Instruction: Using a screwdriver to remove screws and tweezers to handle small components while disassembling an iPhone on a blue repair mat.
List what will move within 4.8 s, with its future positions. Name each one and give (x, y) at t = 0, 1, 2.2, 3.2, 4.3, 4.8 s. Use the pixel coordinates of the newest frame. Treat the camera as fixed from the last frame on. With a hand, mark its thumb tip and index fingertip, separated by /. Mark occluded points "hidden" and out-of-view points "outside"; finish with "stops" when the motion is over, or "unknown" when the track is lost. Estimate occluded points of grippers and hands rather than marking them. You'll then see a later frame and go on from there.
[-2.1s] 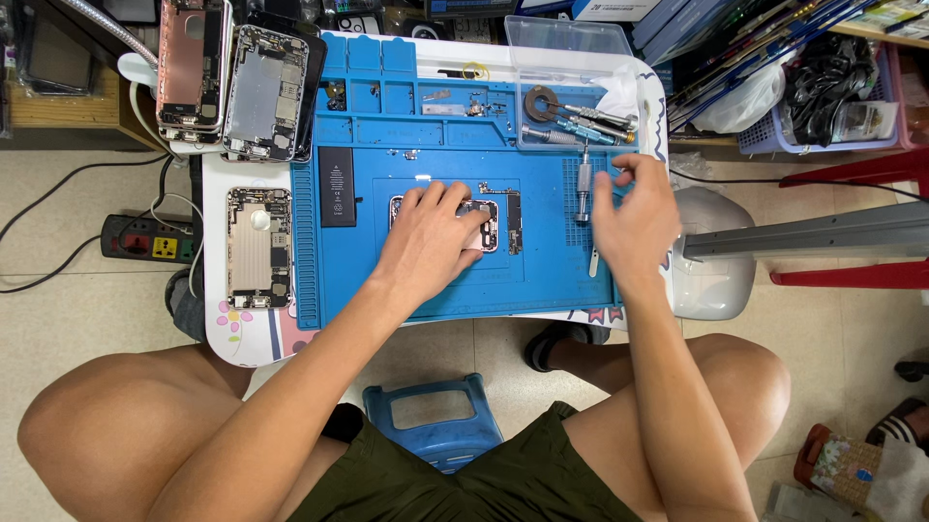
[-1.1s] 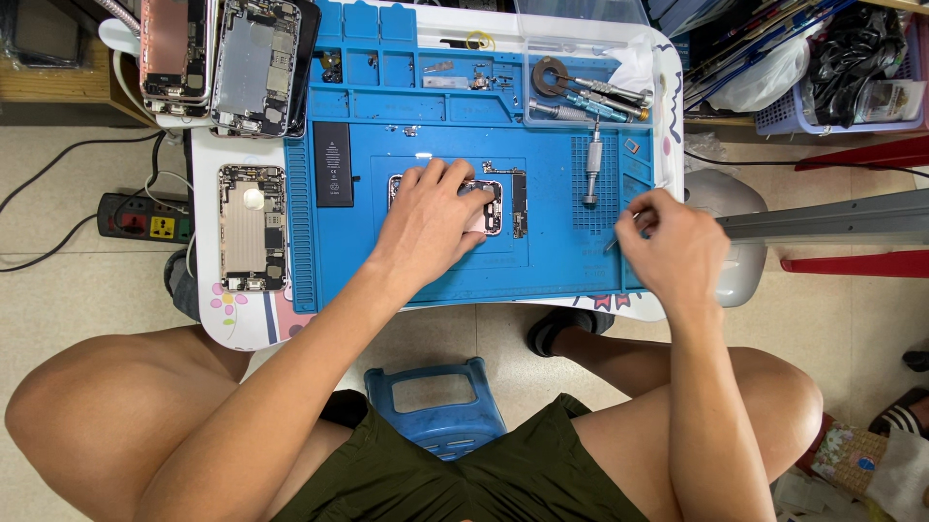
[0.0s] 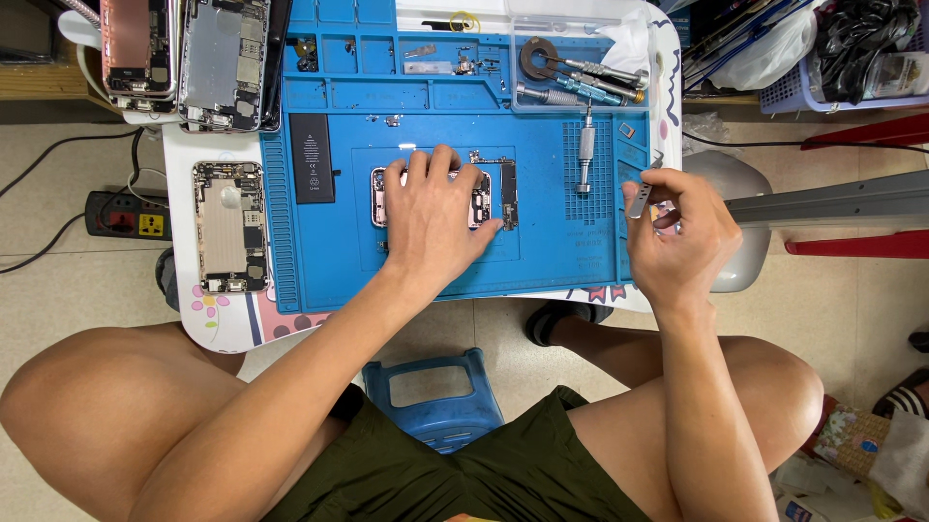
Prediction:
metal tweezers: (647, 186) (562, 229) (513, 215) (522, 209) (474, 291) (476, 282)
left hand: (491, 225)/(475, 186) (475, 231)/(475, 189) (477, 228)/(475, 187) (470, 235)/(475, 188) (444, 227)/(467, 186) (445, 228)/(467, 187)
right hand: (632, 176)/(644, 179) (554, 222)/(551, 226) (504, 207)/(508, 209) (515, 199)/(516, 211) (464, 285)/(454, 279) (460, 275)/(456, 270)

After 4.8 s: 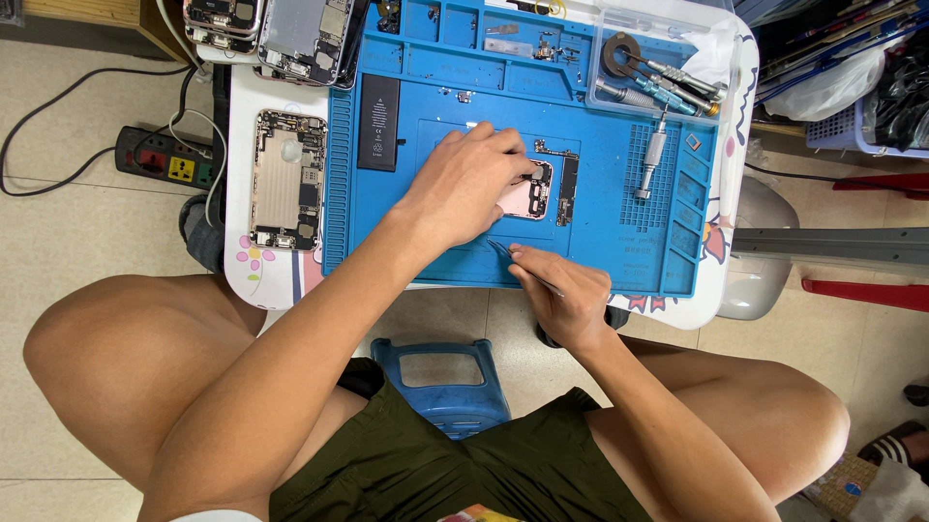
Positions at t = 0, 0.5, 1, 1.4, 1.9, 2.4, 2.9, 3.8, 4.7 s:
metal tweezers: (530, 271) (535, 266) (545, 258) (543, 258) (546, 255) (547, 253) (559, 249) (542, 260) (528, 276)
right hand: (511, 262)/(507, 256) (515, 259)/(513, 255) (524, 251)/(520, 251) (522, 250)/(518, 250) (528, 248)/(524, 249) (528, 248)/(525, 250) (546, 240)/(540, 241) (524, 251)/(521, 252) (513, 269)/(512, 266)

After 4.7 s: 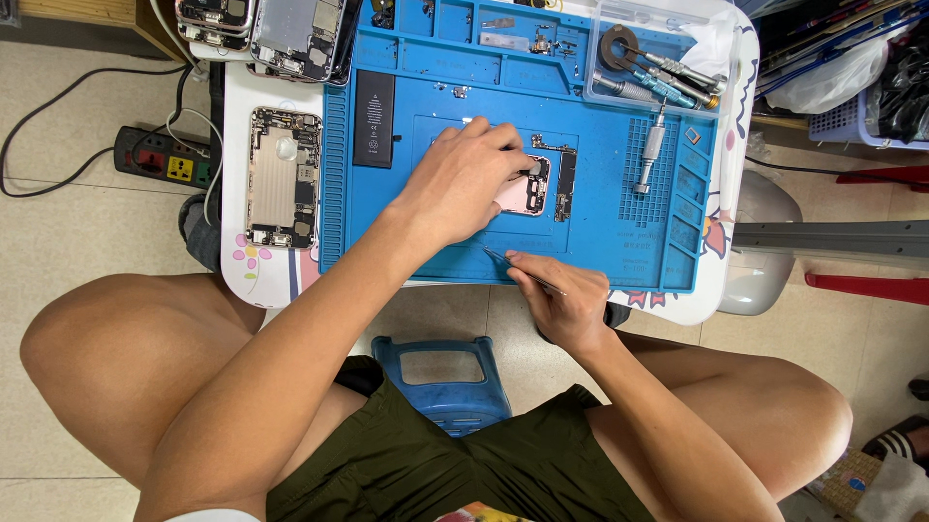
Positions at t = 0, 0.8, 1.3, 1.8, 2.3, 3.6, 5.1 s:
metal tweezers: (525, 273) (678, 193) stops
silver precision screwdriver: (652, 148) (652, 148) (655, 143) (696, 144) (586, 170) (578, 173) (564, 169)
left hand: (492, 209)/(523, 170) (507, 211)/(532, 169) (514, 209)/(527, 173) (513, 180)/(517, 175) stops
right hand: (510, 266)/(510, 263) (681, 200)/(677, 188) (637, 161)/(665, 133) (688, 148)/(689, 137) (580, 160)/(584, 167) (575, 168)/(579, 167) (571, 168)/(563, 156)

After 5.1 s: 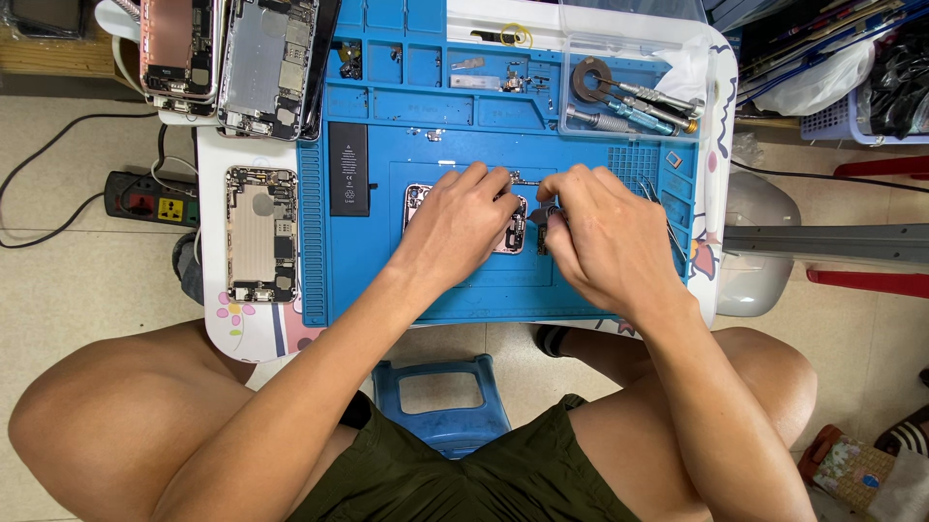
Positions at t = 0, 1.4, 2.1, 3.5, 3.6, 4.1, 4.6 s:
silver precision screwdriver: (543, 215) (550, 212) (550, 215) (552, 216) (553, 215) (664, 164) (642, 171)
right hand: (550, 211)/(542, 198) (549, 213)/(549, 196) (546, 222)/(545, 201) (551, 225)/(547, 209) (552, 224)/(551, 208) (639, 151)/(663, 152) (638, 167)/(654, 165)

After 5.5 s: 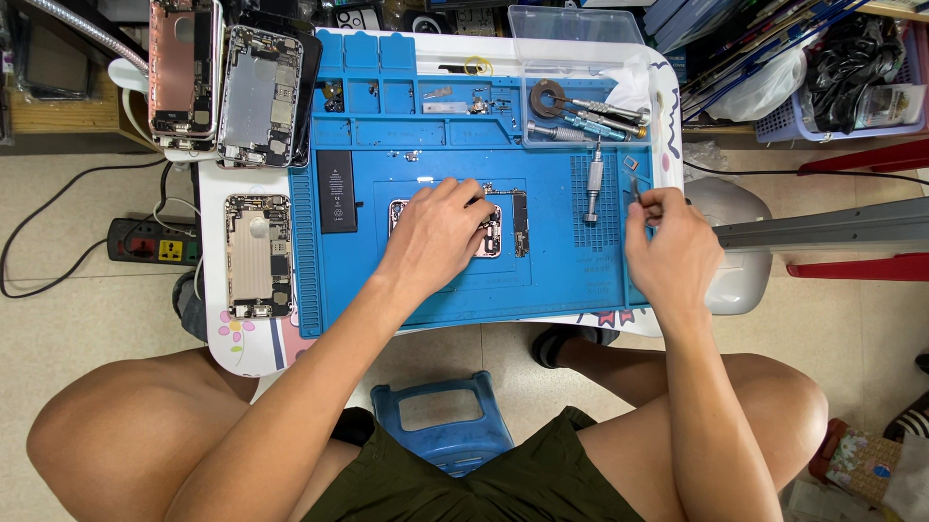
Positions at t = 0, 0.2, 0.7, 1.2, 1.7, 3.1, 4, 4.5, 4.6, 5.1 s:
metal tweezers: (639, 207) (608, 228) (565, 188) (522, 197) (517, 195) (561, 298) (543, 298) (528, 309) (524, 309) (509, 309)
right hand: (637, 207)/(646, 205) (616, 208)/(604, 195) (540, 196)/(535, 198) (507, 202)/(507, 205) (505, 200)/(505, 207) (541, 296)/(533, 300) (521, 293)/(514, 299) (508, 306)/(504, 306) (502, 306)/(498, 304) (492, 301)/(484, 301)

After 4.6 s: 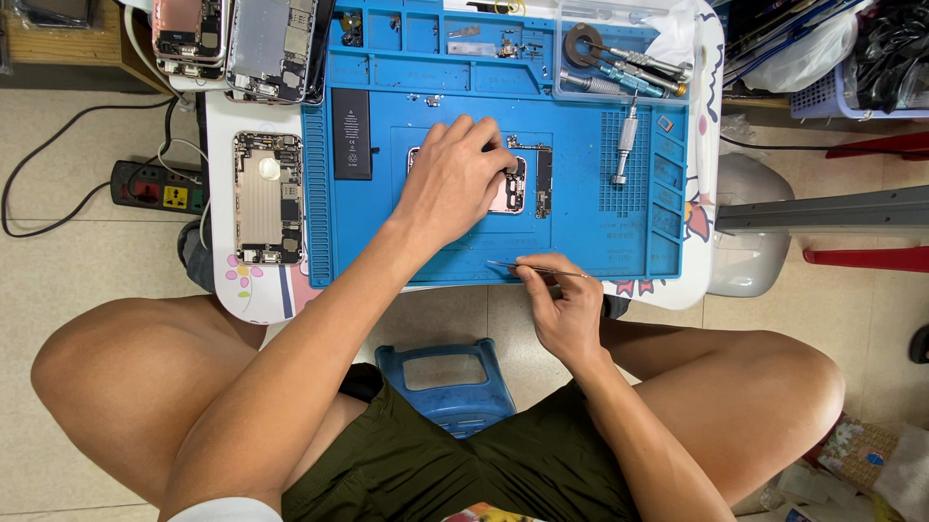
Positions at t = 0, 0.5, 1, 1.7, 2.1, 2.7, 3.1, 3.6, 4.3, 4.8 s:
metal tweezers: (541, 270) (525, 269) (527, 268) (672, 219) (658, 203) (649, 193) (643, 186) (633, 176) stops
silver precision screwdriver: (627, 139) (627, 139) (627, 139) (627, 139) (627, 139) (629, 135) (651, 113) (553, 162) (534, 257) (567, 217)
pink opened iPhone housing: (466, 181) (466, 181) (466, 181) (466, 181) (461, 181) (469, 184) (470, 183) (480, 180) (479, 190) (490, 164)
left hand: (498, 173)/(506, 172) (501, 178)/(507, 171) (500, 179)/(507, 171) (471, 188)/(484, 146) (445, 210)/(457, 161) (449, 207)/(469, 160) (459, 178)/(478, 158) (460, 163)/(482, 151) (341, 53)/(369, 65) (364, 81)/(399, 86)
right hand: (520, 266)/(515, 263) (510, 260)/(502, 259) (512, 260)/(504, 260) (650, 204)/(657, 188) (635, 213)/(660, 186) (616, 139)/(639, 135) (640, 119)/(639, 119) (524, 175)/(528, 145) (525, 228)/(521, 205) (531, 192)/(538, 182)

